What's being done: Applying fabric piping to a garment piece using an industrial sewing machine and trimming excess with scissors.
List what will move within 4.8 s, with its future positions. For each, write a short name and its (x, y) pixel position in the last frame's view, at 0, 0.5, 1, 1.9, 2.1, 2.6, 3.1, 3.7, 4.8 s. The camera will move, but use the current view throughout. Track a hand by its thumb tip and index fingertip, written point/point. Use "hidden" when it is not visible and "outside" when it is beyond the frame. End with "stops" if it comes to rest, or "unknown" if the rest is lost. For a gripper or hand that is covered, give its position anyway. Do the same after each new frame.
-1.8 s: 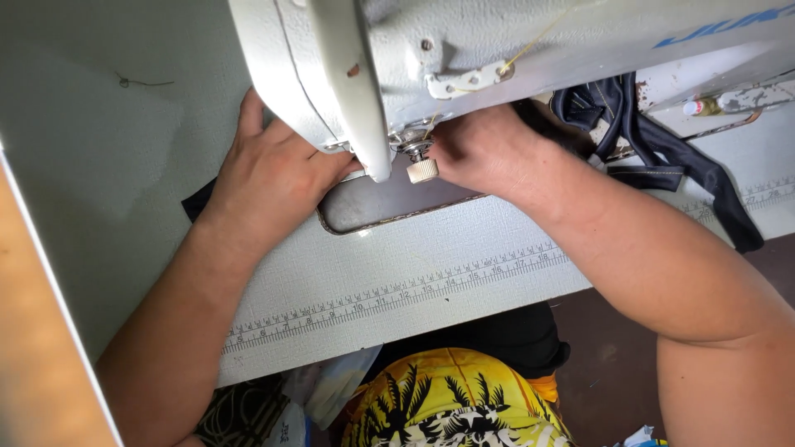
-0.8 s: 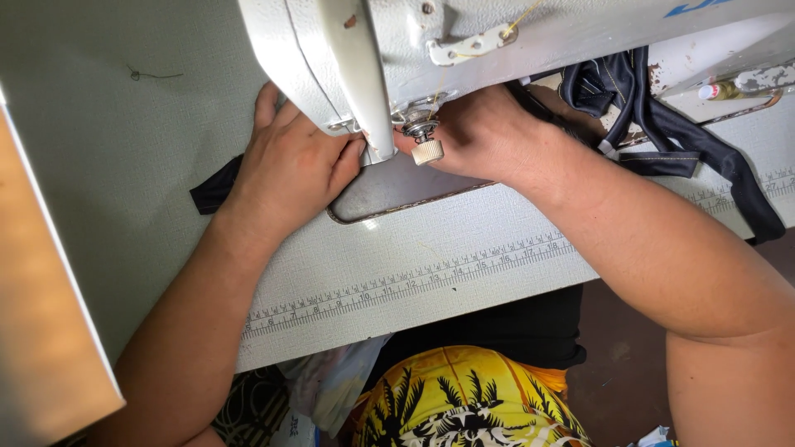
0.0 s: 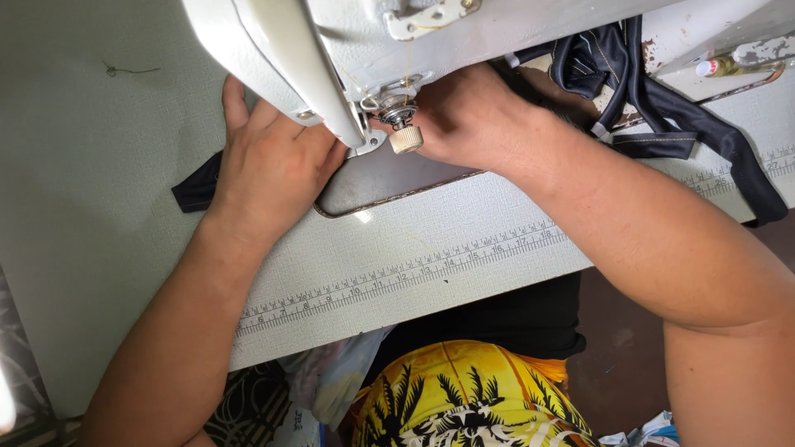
black fabric loop band: (199, 186) (197, 188) (200, 191) (187, 190) (182, 189) (180, 193) (178, 197) (158, 207) (38, 308)
left hand: (343, 135)/(325, 137) (357, 119)/(341, 114) (358, 128)/(341, 119) (351, 137)/(335, 137) (343, 137)/(341, 134) (356, 145)/(340, 141) (321, 142)/(328, 153) (326, 142)/(321, 130) (260, 97)/(266, 67)
right hand: (393, 105)/(425, 108) (393, 105)/(423, 108) (387, 94)/(417, 99) (386, 92)/(418, 98) (385, 93)/(418, 98) (376, 104)/(408, 107) (376, 106)/(378, 104) (401, 133)/(410, 107) unknown

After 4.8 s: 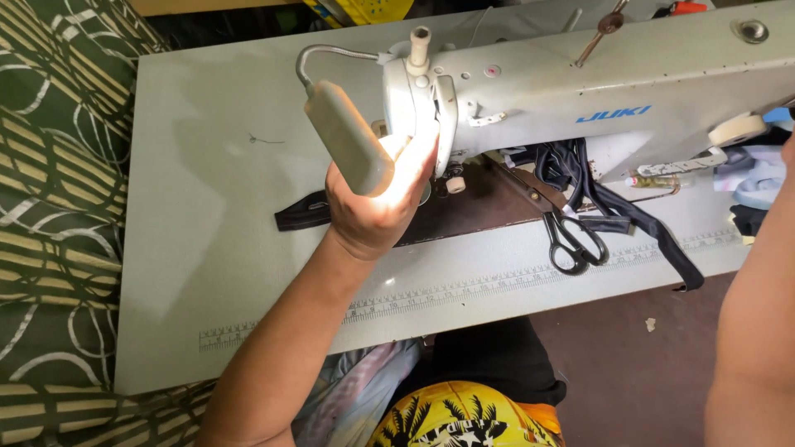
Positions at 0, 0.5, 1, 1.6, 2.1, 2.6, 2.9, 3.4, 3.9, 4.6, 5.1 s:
black fabric loop band: (304, 214) (304, 214) (301, 215) (294, 217) (309, 207) (312, 209) (311, 208) (310, 210) (309, 236) (459, 316) (468, 322)
black-handled tailor scissors: (547, 209) (547, 209) (539, 209) (543, 217) (447, 283) (374, 259) (358, 258) (347, 258) (434, 271) (531, 244) (531, 244)
left hand: (419, 143)/(430, 131) (426, 257)/(437, 256) (364, 174)/(365, 172) (368, 170)/(363, 168) (321, 236)/(309, 221) (328, 237)/(312, 212) (331, 238)/(313, 212) (328, 238)/(312, 214) (333, 280)/(310, 249) (451, 320)/(459, 303) (454, 306)/(462, 301)

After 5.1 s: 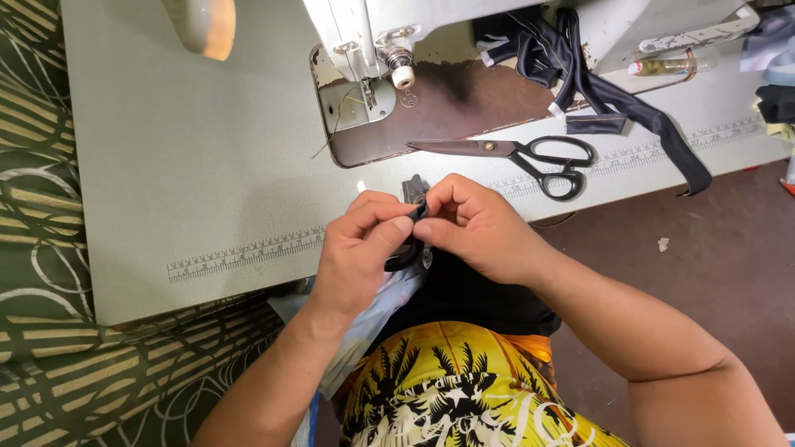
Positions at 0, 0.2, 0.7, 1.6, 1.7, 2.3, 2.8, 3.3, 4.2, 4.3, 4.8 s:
black fabric loop band: (411, 230) (413, 237) (400, 232) (396, 235) (397, 235) (404, 245) (409, 239) (404, 240) (415, 237) (417, 238) (412, 252)
left hand: (405, 217)/(414, 211) (384, 219)/(396, 215) (358, 225)/(368, 223) (381, 225)/(373, 213) (381, 227)/(375, 215) (396, 238)/(398, 229) (385, 228)/(389, 219) (388, 232)/(388, 214) (404, 229)/(395, 224) (403, 231)/(392, 228) (402, 238)/(415, 214)
right hand: (423, 223)/(425, 214) (433, 209)/(436, 204) (419, 203)/(418, 196) (402, 216)/(398, 218) (403, 215)/(398, 217) (406, 227)/(401, 227) (416, 209)/(398, 213) (408, 224)/(399, 222) (413, 215)/(407, 218) (414, 212)/(410, 217) (419, 237)/(423, 232)

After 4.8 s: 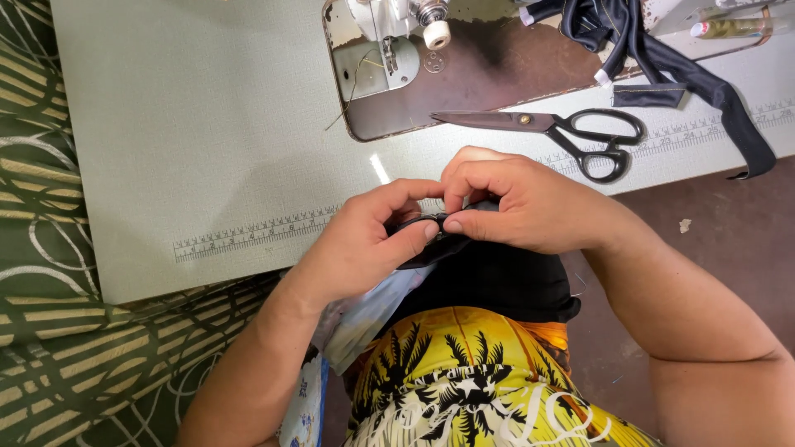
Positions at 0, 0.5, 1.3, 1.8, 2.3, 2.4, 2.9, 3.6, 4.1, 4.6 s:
black fabric loop band: (439, 238) (442, 230) (428, 209) (415, 199) (386, 172) (384, 168) (373, 159) (369, 146) (363, 148) (328, 139)
left hand: (428, 223)/(442, 195) (427, 222)/(430, 221) (409, 185)/(407, 206) (397, 177)/(387, 196) (371, 138)/(349, 155) (367, 135)/(339, 151) (357, 125)/(317, 144) (349, 105)/(319, 119) (352, 106)/(337, 123) (368, 91)/(357, 103)
right hand: (447, 222)/(451, 217) (453, 205)/(444, 202) (442, 178)/(436, 185) (431, 162)/(430, 169) (411, 137)/(408, 139) (410, 130)/(406, 133) (395, 122)/(390, 123) (396, 109)/(391, 113) (421, 117)/(424, 120) (404, 98)/(390, 78)

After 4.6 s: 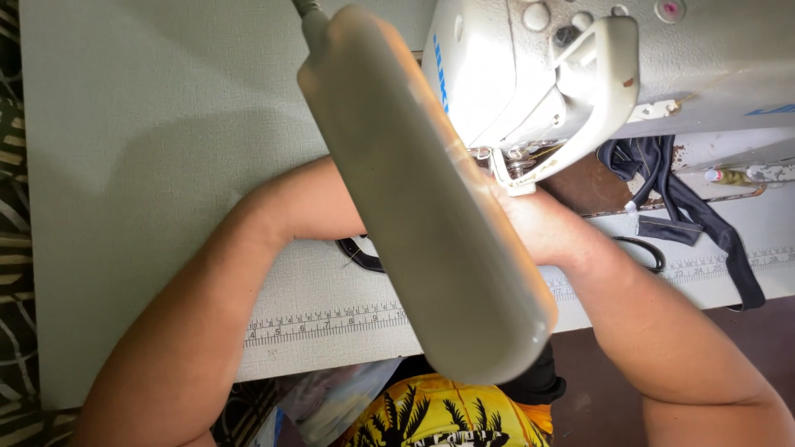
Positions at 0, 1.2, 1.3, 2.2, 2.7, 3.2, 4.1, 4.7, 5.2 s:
black fabric loop band: (361, 253) (452, 241) (462, 244) (438, 251) (433, 255) (439, 257) (441, 252) (438, 242) (435, 237)
left hand: (415, 213)/(399, 220) (353, 214)/(350, 216) (352, 216)/(350, 218) (421, 216)/(421, 216) (425, 227)/(426, 221) (424, 218)/(424, 211) (429, 205)/(423, 209) (420, 192)/(407, 194) (422, 181)/(402, 188)
right hand: (450, 221)/(435, 195) (454, 220)/(446, 200) (453, 219)/(445, 199) (452, 218)/(440, 200) (445, 227)/(437, 217) (457, 221)/(459, 224) (465, 196)/(498, 224) (445, 166)/(451, 164) (457, 160)/(464, 159)

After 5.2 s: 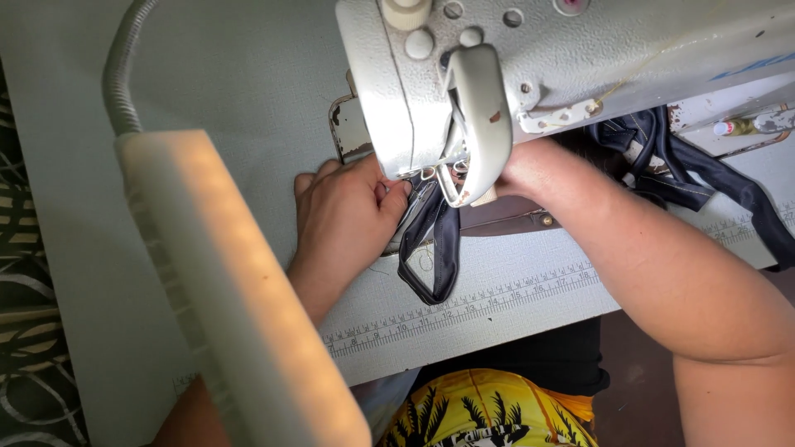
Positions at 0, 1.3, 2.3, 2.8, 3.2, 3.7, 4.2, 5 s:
left hand: (402, 188)/(384, 198) (400, 185)/(386, 192) (407, 214)/(423, 190) (404, 213)/(423, 192) (408, 212)/(423, 193) (403, 215)/(423, 193) (410, 213)/(422, 194) (410, 213)/(422, 195)
right hand: (442, 156)/(451, 152) (456, 180)/(468, 173) unknown

